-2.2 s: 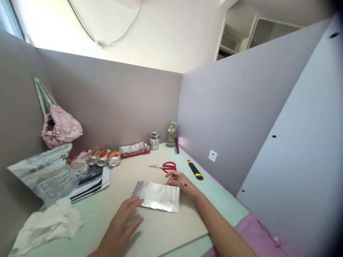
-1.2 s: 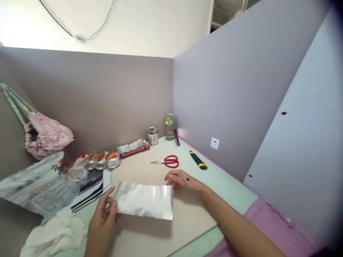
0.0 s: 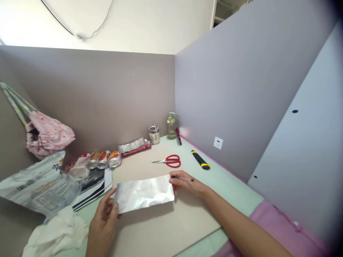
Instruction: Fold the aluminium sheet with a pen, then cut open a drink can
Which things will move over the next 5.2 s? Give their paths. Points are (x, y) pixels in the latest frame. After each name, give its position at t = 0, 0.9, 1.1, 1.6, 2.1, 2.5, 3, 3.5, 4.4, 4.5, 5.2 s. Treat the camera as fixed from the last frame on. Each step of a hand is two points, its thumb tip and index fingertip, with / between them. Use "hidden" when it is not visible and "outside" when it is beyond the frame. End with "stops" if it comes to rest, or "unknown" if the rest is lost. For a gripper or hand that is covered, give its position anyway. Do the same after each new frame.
flat silver aluminium sheet: (145, 193) (147, 193) (146, 193) (150, 192) (153, 196) (149, 191) (149, 197) stops
clear pen with black ends: (183, 178) (181, 178) (181, 178) (181, 179) (180, 182) (179, 180) (162, 205) (163, 200) (167, 178) (165, 178) (162, 188)
left hand: (118, 202)/(115, 190) (120, 203)/(118, 188) (120, 203)/(118, 187) (126, 202)/(124, 189) (124, 206)/(122, 191) (127, 207)/(126, 192) (126, 208)/(128, 193) (126, 210)/(132, 199) (144, 226)/(151, 209) (144, 226)/(151, 208) (150, 221)/(151, 209)
right hand: (170, 180)/(169, 186) (168, 178)/(171, 184) (167, 178)/(170, 184) (167, 176)/(170, 182) (168, 174)/(170, 176) (169, 172)/(170, 176) (153, 202)/(153, 201) (154, 205)/(151, 196) (158, 173)/(151, 183) (157, 174)/(152, 188) (150, 194)/(148, 196)

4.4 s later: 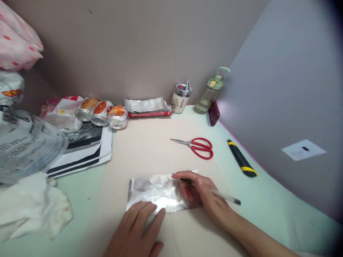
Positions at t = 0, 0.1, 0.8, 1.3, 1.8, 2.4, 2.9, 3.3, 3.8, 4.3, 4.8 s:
clear pen with black ends: (210, 191) (206, 190) (194, 201) (190, 195) (190, 201) (191, 203) (190, 204) (191, 205) (191, 206) stops
left hand: (149, 231)/(163, 211) (150, 232)/(164, 212) (161, 236)/(164, 214) (165, 243)/(163, 216) (160, 245)/(163, 215) (168, 244)/(164, 214) (166, 246)/(164, 214) (165, 246)/(163, 214) (164, 247)/(163, 215) (165, 248)/(163, 215) (166, 244)/(163, 216)
right hand: (194, 175)/(172, 180) (191, 177)/(173, 191) (169, 200)/(166, 201) (167, 196)/(162, 197) (167, 199)/(165, 203) (167, 201)/(167, 207) (165, 202)/(167, 209) (166, 202)/(168, 209) (167, 204)/(169, 212) (167, 204)/(169, 214) (168, 207)/(169, 215)

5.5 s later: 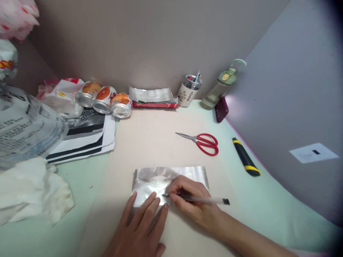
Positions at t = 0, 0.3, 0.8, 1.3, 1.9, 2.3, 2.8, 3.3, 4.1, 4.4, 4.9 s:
clear pen with black ends: (197, 199) (196, 200) (196, 202) (196, 202) (196, 202) (197, 203) (197, 204) (192, 189) (195, 202) stops
right hand: (171, 194)/(172, 201) (170, 194)/(169, 199) (170, 196)/(172, 202) (169, 197)/(172, 204) (169, 199)/(172, 206) (171, 197)/(173, 207) (171, 201)/(173, 209) (169, 190)/(172, 197) (169, 195)/(171, 203) stops

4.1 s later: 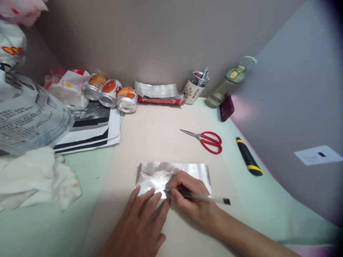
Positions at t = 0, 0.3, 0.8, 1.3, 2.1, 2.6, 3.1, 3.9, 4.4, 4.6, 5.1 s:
clear pen with black ends: (199, 197) (199, 197) (198, 197) (198, 197) (196, 197) (196, 198) (196, 198) (195, 189) (194, 194) stops
left hand: (168, 228)/(169, 201) (167, 228)/(168, 199) (167, 224)/(167, 200) (165, 224)/(167, 200) (167, 226)/(167, 200) (168, 226)/(167, 199) (168, 226)/(167, 200) (163, 227)/(163, 203) (161, 224)/(161, 200) (163, 226)/(161, 199) (164, 229)/(161, 199)

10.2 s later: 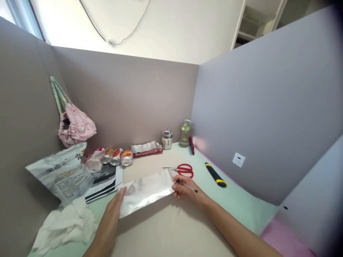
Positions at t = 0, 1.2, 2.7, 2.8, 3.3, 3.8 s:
flat silver aluminium sheet: (147, 193) (141, 149) (147, 137) (147, 136) (136, 173) (142, 182)
clear pen with black ends: (186, 186) (156, 158) (157, 148) (157, 148) (157, 191) (177, 160)
stack of red and silver can sheets: hidden (143, 153) (145, 139) (144, 138) (134, 184) (141, 194)
right hand: (172, 186)/(173, 185) (152, 155)/(153, 151) (149, 145)/(149, 141) (149, 145)/(148, 141) (149, 184)/(142, 181) (174, 163)/(174, 158)

